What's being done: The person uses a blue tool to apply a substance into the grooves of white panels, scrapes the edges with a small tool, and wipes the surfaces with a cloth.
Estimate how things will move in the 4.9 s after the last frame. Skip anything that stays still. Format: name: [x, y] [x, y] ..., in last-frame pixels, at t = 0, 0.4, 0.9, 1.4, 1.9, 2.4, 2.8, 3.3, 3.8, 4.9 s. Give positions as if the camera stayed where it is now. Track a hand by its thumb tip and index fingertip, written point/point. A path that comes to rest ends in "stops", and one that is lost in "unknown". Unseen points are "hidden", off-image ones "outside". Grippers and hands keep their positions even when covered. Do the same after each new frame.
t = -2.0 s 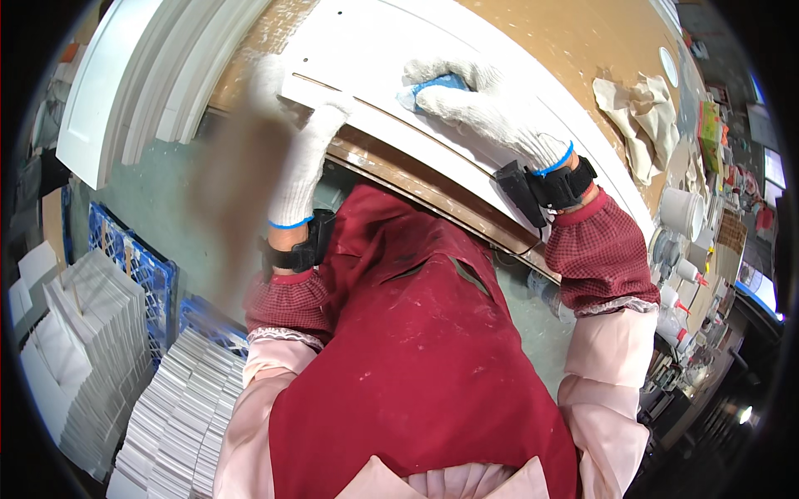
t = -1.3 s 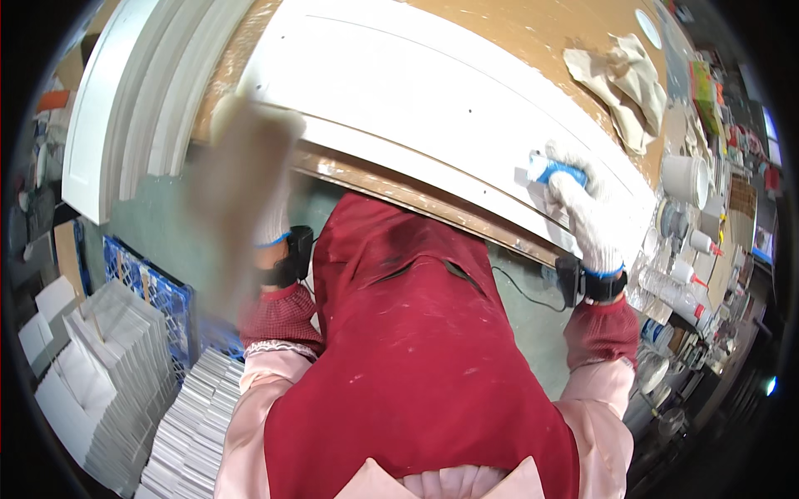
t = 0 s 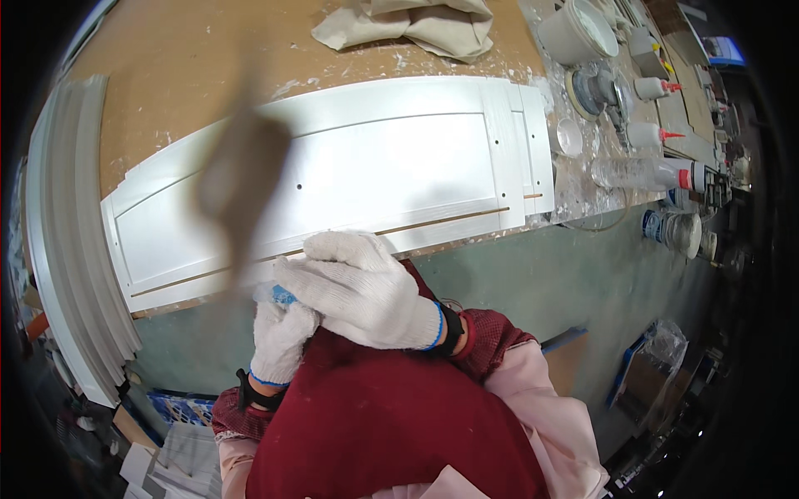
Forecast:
white grooved cabinet panel: [297, 187] [297, 187] [276, 190] [272, 177] [262, 179] [269, 173] [251, 172] [261, 172] [266, 176] [238, 212]
blue putty applicator: [280, 294] [196, 317] [158, 316] [137, 315] [148, 313] [152, 306] [155, 303] [157, 303] [154, 309] [158, 315]
cream cloth: [412, 22] [412, 22] [389, 25] [240, 150] [200, 183] [130, 212] [209, 176] [135, 212] [288, 85] [165, 160]
left hand: [302, 296]/[302, 265] [216, 321]/[211, 296] [136, 325]/[130, 325] [140, 292]/[135, 288] [145, 287]/[135, 283] [149, 285]/[136, 283] [152, 282]/[138, 282] [155, 280]/[142, 279] [152, 286]/[141, 283] [155, 286]/[142, 285]
right hand: [314, 307]/[282, 273] [427, 126]/[393, 61] [418, 22]/[392, 3] [326, 128]/[275, 134] [267, 254]/[223, 256] [171, 261]/[154, 275] [274, 254]/[231, 263] [163, 276]/[150, 282] [327, 76]/[260, 88] [169, 265]/[157, 265]

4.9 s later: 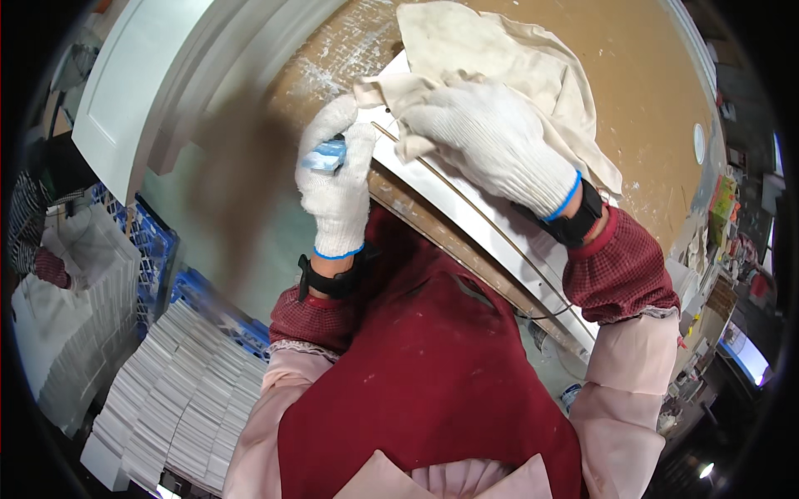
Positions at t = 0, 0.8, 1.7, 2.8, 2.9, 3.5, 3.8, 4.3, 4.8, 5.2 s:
white grooved cabinet panel: [506, 187] [518, 177] [553, 212] [529, 181] stops
blue putty applicator: [326, 156] [314, 145] [507, 288] [576, 152] [563, 126] [504, 50] [502, 54] [533, 35] [525, 32] [524, 33]
cream cloth: [506, 72] [495, 39] [646, 125] stops
left hand: [366, 131]/[347, 108] [349, 121]/[339, 104] [527, 304]/[546, 252] [513, 242]/[528, 231] [515, 241]/[529, 229] [523, 257]/[535, 236] [524, 258]/[533, 238] [526, 256]/[539, 232] [522, 256]/[533, 238] [521, 250]/[533, 233]
right hand: [435, 151]/[417, 131] [532, 84]/[524, 53] [489, 321]/[517, 295] [577, 176]/[576, 137] [562, 143]/[563, 107] [501, 64]/[503, 34] [499, 65]/[500, 33] [524, 45]/[536, 28] [522, 37]/[526, 13] [523, 40]/[526, 16]

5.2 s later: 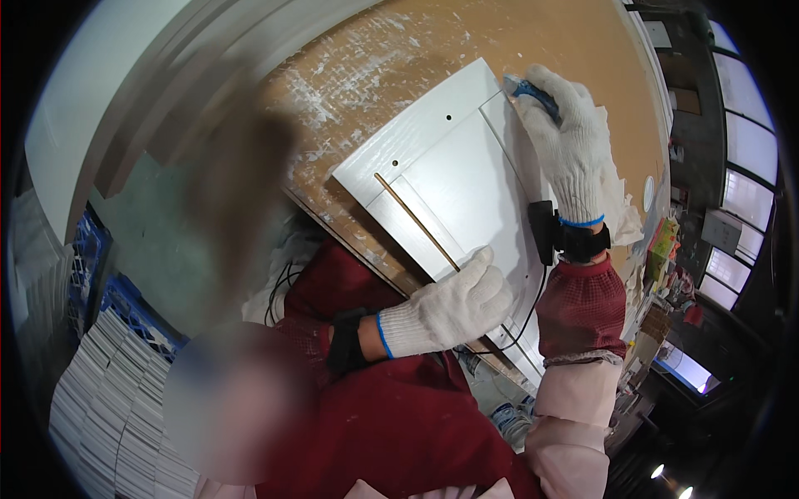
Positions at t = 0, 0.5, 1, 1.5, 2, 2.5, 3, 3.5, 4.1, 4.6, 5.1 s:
white grooved cabinet panel: [503, 240] [501, 237] [500, 238] [501, 240] [503, 240] [500, 238] [502, 242] [521, 290] [504, 308] [483, 294] [487, 299]
blue putty applicator: [533, 96] [507, 110] [504, 117] [510, 129] [524, 135] [514, 107] [570, 126] [604, 386] [537, 405] [548, 365] [552, 370]
left hand: [487, 302]/[501, 288] [486, 311]/[502, 292] [490, 312]/[503, 291] [492, 313]/[508, 289] [491, 311]/[503, 290] [487, 312]/[497, 297] [489, 303]/[511, 283] [466, 289]/[491, 290] [420, 290]/[476, 289] [412, 276]/[459, 272] [417, 282]/[462, 274]
right hand: [531, 104]/[540, 80] [502, 121]/[511, 83] [499, 129]/[504, 90] [507, 139]/[505, 101] [521, 140]/[522, 108] [507, 116]/[513, 79] [568, 139]/[571, 113] [601, 396]/[616, 380] [537, 409]/[545, 399] [545, 369]/[560, 358] [551, 374]/[562, 360]

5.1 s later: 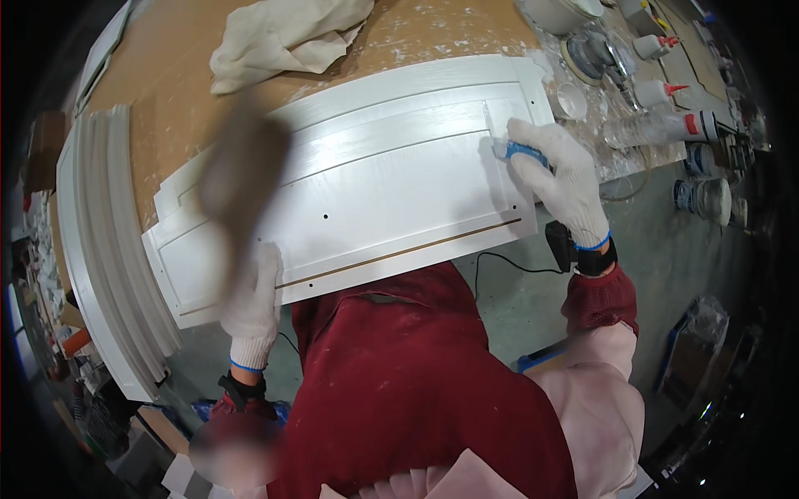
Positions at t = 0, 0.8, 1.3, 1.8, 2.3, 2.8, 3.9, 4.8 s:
white grooved cabinet panel: [340, 210] [340, 210] [337, 206] [326, 168] [351, 190] [354, 186] [283, 186] [315, 174]
blue putty applicator: [521, 152] [482, 139] [413, 196] [679, 226] [602, 196] [574, 195] [317, 242] [356, 263]
left hand: [268, 278]/[268, 244] [271, 275]/[271, 243] [273, 274]/[272, 246] [165, 235]/[171, 212] [216, 192]/[223, 186] [332, 285]/[329, 227] [355, 237]/[348, 227] [358, 234]/[357, 219]
right hand: [525, 158]/[516, 127] [486, 149]/[488, 124] [415, 214]/[409, 187] [691, 250]/[682, 192] [608, 202]/[601, 176] [576, 197]/[572, 178] [570, 181]/[582, 159] [562, 149]/[559, 129]

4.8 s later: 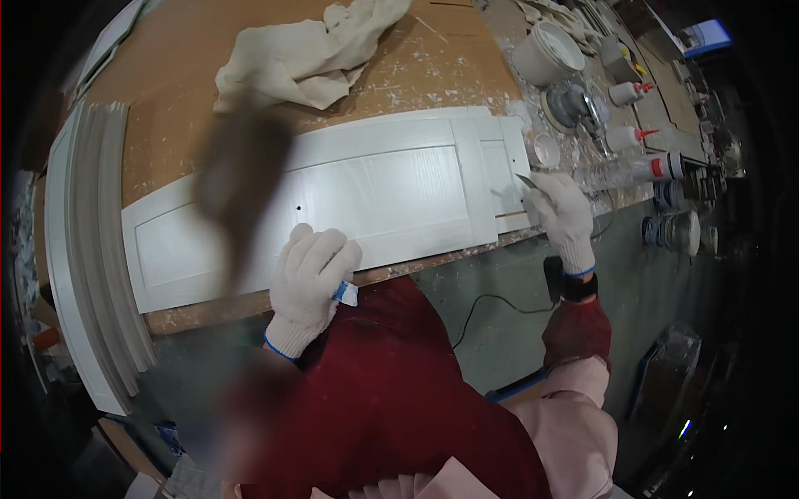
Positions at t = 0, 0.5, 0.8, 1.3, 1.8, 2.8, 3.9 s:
small gray scraper: [526, 182] [454, 148] [468, 158] [465, 162] [464, 170] [479, 100] [467, 184]
right hand: [535, 195]/[533, 176] [474, 161]/[461, 147] [483, 175]/[469, 161] [484, 178]/[470, 161] [478, 180]/[467, 169] [483, 117]/[476, 107] [484, 196]/[469, 187]

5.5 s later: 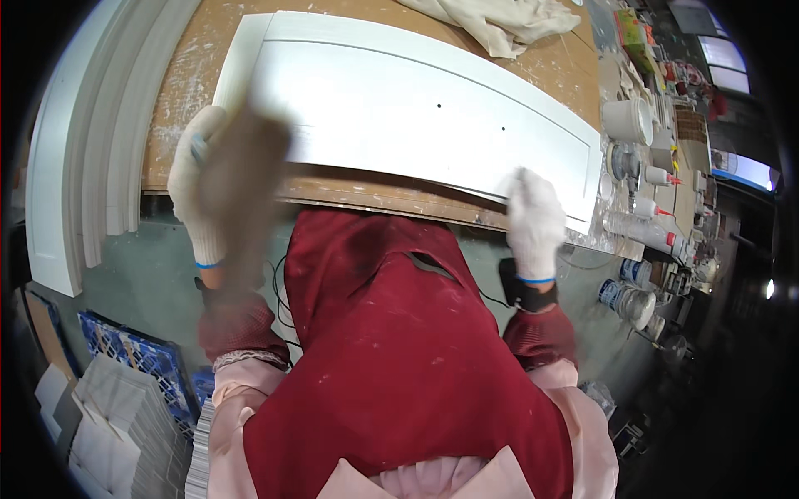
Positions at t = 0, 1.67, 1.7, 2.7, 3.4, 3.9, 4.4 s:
small gray scraper: [518, 175] [454, 170] [457, 165] [453, 168] [456, 152] [460, 161] [446, 145]
left hand: [238, 135]/[230, 110] [227, 133]/[214, 116] stops
right hand: [515, 185]/[522, 172] [479, 178]/[464, 160] [484, 173]/[465, 157] [466, 188]/[456, 168] [467, 181]/[459, 159] [486, 170]/[467, 156] [464, 160]/[451, 145]

